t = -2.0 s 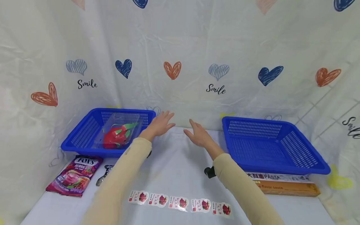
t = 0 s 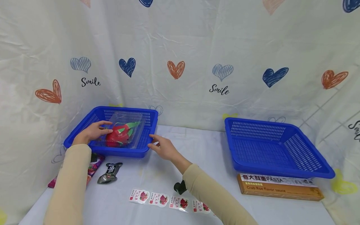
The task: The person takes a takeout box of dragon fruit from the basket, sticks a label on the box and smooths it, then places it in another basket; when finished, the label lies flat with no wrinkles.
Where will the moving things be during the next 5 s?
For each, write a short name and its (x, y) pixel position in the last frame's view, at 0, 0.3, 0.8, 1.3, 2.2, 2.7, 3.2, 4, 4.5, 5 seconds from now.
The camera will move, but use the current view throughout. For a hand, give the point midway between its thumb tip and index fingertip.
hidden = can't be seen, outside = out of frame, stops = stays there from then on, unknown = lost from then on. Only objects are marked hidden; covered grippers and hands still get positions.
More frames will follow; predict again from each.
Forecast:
clear plastic box of dragon fruit: (121, 131) (122, 131) (128, 132) (129, 132) (130, 132) (128, 130) (128, 126) (137, 118) (144, 120) (154, 121)
left hand: (116, 127) (118, 127) (122, 128) (122, 128) (123, 128) (121, 125) (119, 120) (127, 110) (134, 111) (145, 112)
right hand: (153, 140) (153, 139) (154, 139) (153, 139) (152, 139) (152, 140) (152, 140) (153, 141) (174, 125) (179, 119)

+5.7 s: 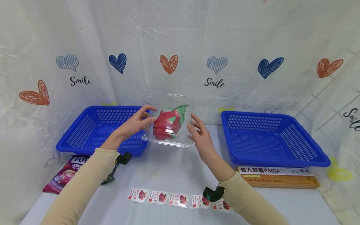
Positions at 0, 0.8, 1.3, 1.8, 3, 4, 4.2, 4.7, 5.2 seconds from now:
clear plastic box of dragon fruit: (169, 122) (187, 139) (188, 149) stops
left hand: (160, 115) (179, 136) (181, 146) (181, 147) (182, 143) (185, 145) stops
right hand: (194, 119) (209, 136) (210, 145) (210, 146) (213, 147) (225, 197) (232, 205) stops

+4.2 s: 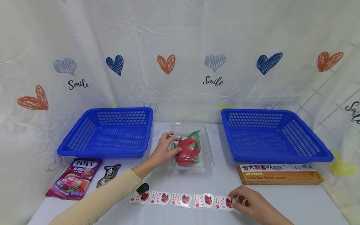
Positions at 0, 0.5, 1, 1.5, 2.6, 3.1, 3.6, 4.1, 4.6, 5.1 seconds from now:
backing strip of dragon fruit labels: (182, 199) (182, 199) (182, 199) (182, 199) (159, 193) stops
left hand: (185, 145) (185, 146) (185, 145) (192, 150) (222, 207) (221, 206) stops
right hand: (235, 203) (235, 208) (235, 206) (235, 206) (232, 204) (230, 203) (230, 203) (228, 203) stops

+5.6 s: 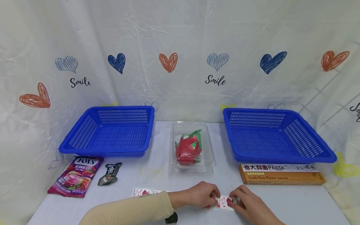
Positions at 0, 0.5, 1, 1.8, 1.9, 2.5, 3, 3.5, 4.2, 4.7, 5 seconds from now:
backing strip of dragon fruit labels: (158, 191) (158, 191) (154, 192) (154, 191) (154, 191) (167, 190) (169, 191) (175, 191) (175, 191) (176, 191) (178, 192)

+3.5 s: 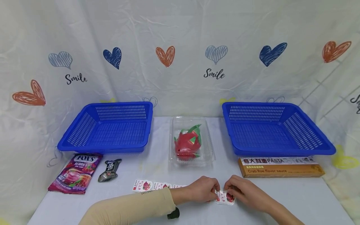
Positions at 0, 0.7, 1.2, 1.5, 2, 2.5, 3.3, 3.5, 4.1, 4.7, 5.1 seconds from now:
backing strip of dragon fruit labels: (174, 186) (174, 187) (176, 186) (178, 187) (179, 187) (178, 186) (164, 184) stops
right hand: (231, 192) (233, 193) (228, 197) (229, 196) (230, 196) (229, 196) (240, 196) (238, 197) (223, 195) stops

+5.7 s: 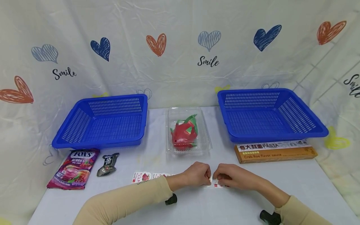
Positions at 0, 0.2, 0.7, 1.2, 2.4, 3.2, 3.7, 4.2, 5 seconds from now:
dragon fruit label sticker: (218, 183) (219, 183) (224, 182) (222, 168) (213, 136) (204, 131) (204, 127) (200, 139) (200, 133)
backing strip of dragon fruit labels: (163, 175) (163, 175) (163, 175) (163, 175) (182, 181) stops
left hand: (214, 182) (214, 182) (214, 182) (214, 182) (214, 145) (198, 135) (198, 130) (195, 134) (197, 128)
right hand: (221, 182) (222, 184) (223, 179) (227, 162) (227, 134) (218, 133) (219, 131) (210, 133) (207, 132)

